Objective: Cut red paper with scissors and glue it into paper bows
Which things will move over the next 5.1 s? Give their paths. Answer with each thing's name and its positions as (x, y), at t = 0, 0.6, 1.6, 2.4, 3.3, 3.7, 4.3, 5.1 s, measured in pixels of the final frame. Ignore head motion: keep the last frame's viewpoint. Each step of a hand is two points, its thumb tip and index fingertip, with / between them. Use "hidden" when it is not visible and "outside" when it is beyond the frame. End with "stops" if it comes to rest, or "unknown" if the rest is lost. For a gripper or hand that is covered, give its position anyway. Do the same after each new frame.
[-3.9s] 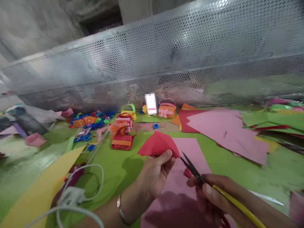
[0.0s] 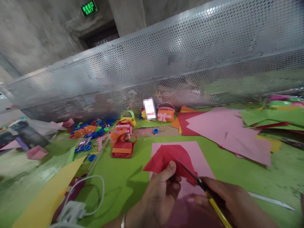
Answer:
folded red paper: (171, 159) (173, 162) (177, 166) (178, 169) (179, 169) (174, 164) (185, 181) (196, 177)
scissors with yellow and red handles: hidden (208, 193) (208, 193) (207, 191) (207, 190) (209, 189) (258, 162) (258, 162)
left hand: (178, 161)/(173, 166) (182, 166)/(177, 169) (184, 168)/(181, 173) (189, 172)/(185, 178) (190, 173)/(186, 181) (185, 168)/(180, 171) (177, 166)/(182, 160) (185, 165)/(188, 170)

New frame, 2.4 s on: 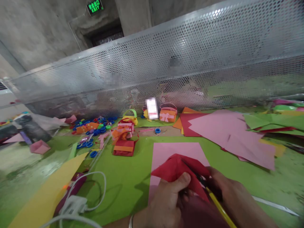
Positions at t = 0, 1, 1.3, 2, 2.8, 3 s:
folded red paper: (181, 168) (181, 169) (177, 164) (187, 181) (199, 178) (201, 181)
scissors with yellow and red handles: (209, 191) (209, 191) (211, 190) (263, 164) stops
left hand: (192, 172)/(187, 178) (193, 173)/(188, 181) (188, 168)/(182, 171) (180, 166)/(185, 160) (188, 164)/(191, 170) (200, 180)/(198, 183)
right hand: (201, 184)/(194, 176) (203, 182)/(193, 168) (204, 187)/(195, 161) (211, 160)/(210, 175) (205, 173)/(216, 183) (203, 172)/(211, 184)

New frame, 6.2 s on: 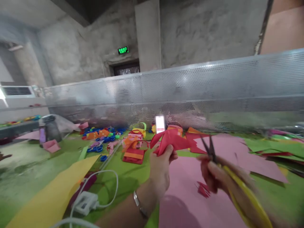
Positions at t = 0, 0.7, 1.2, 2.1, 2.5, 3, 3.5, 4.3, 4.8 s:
folded red paper: (170, 139) (175, 143) (176, 142) (184, 153) (184, 153) (184, 153) (183, 154) (187, 158) (189, 160)
scissors with yellow and red handles: (222, 171) (207, 190) (208, 190) (208, 185) (208, 186) (206, 186) (207, 187) (207, 186) (210, 185)
left hand: (175, 144)/(171, 146) (177, 149)/(176, 150) (180, 150)/(177, 149) (195, 161)/(189, 163) (195, 160)/(189, 162) (194, 162)/(189, 165) (192, 163)/(187, 165) (197, 167)/(189, 166) (199, 169)/(190, 168)
right hand: (208, 161)/(200, 159) (188, 185)/(185, 188) (193, 182)/(187, 184) (189, 182)/(193, 191) (189, 180)/(189, 187) (188, 182)/(199, 198) (190, 182)/(197, 197) (190, 178)/(195, 192) (190, 178)/(199, 193)

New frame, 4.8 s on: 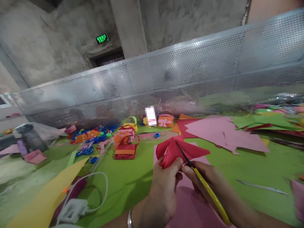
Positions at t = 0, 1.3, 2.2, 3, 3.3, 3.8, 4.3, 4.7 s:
folded red paper: (176, 151) (177, 151) (167, 141) (174, 145) (174, 144) (176, 148) (160, 136) (165, 141)
scissors with yellow and red handles: (196, 172) (197, 169) (202, 167) (211, 161) (209, 162) (208, 160) (199, 173) (199, 170)
left hand: (184, 158)/(177, 158) (185, 155)/(180, 155) (175, 147)/(172, 152) (181, 150)/(174, 154) (182, 151)/(176, 155) (183, 154)/(179, 159) (169, 141)/(166, 146) (173, 145)/(171, 151)
right hand: (178, 168)/(187, 180) (179, 166)/(191, 179) (185, 166)/(186, 163) (188, 156)/(190, 148) (188, 156)/(190, 149) (191, 154)/(190, 149) (179, 168)/(191, 183) (181, 167)/(191, 180)

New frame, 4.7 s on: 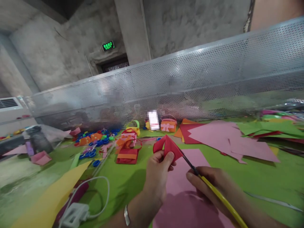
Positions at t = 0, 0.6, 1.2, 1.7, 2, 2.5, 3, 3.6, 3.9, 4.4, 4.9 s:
folded red paper: (168, 146) (172, 149) (172, 149) (172, 150) (173, 151) (175, 153) (176, 154) (176, 155) (175, 151) (181, 157) (181, 158)
left hand: (176, 151)/(175, 157) (180, 155)/(177, 161) (180, 156)/(178, 161) (180, 157)/(177, 162) (181, 158)/(178, 164) (184, 160)/(181, 166) (184, 161)/(182, 167) (182, 161)/(181, 166) (181, 159)/(181, 164) (189, 165)/(185, 170) (190, 165)/(185, 171)
right hand: (184, 174)/(195, 189) (185, 175)/(187, 181) (183, 173)/(196, 185) (185, 173)/(201, 188) (186, 173)/(201, 188) (186, 174)/(200, 189) (191, 179)/(196, 188) (190, 181)/(187, 181) (192, 182)/(187, 181) (193, 182)/(195, 185) (191, 177)/(197, 188)

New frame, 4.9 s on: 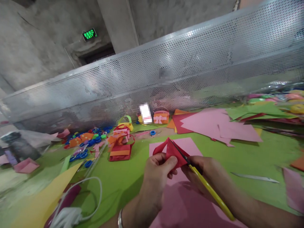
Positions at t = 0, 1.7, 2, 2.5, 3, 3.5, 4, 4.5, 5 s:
folded red paper: (171, 150) (158, 140) (162, 142) (167, 145) (168, 149) (154, 143) (158, 145) stops
scissors with yellow and red handles: (194, 169) (216, 140) (222, 148) (197, 145) (193, 151) (189, 169) (188, 171) stops
left hand: (179, 157)/(176, 163) (166, 144)/(163, 152) (170, 147)/(168, 153) (174, 151)/(173, 156) (180, 155)/(176, 155) (163, 146)/(158, 147) (170, 149)/(164, 149) (168, 150)/(162, 145) (171, 151)/(168, 145)
right hand: (181, 168)/(188, 178) (208, 140)/(212, 140) (216, 146)/(219, 144) (185, 149)/(184, 136) (182, 153)/(182, 146) (177, 170)/(185, 179) (178, 174)/(187, 182) (178, 176)/(186, 186) (179, 175)/(187, 182)

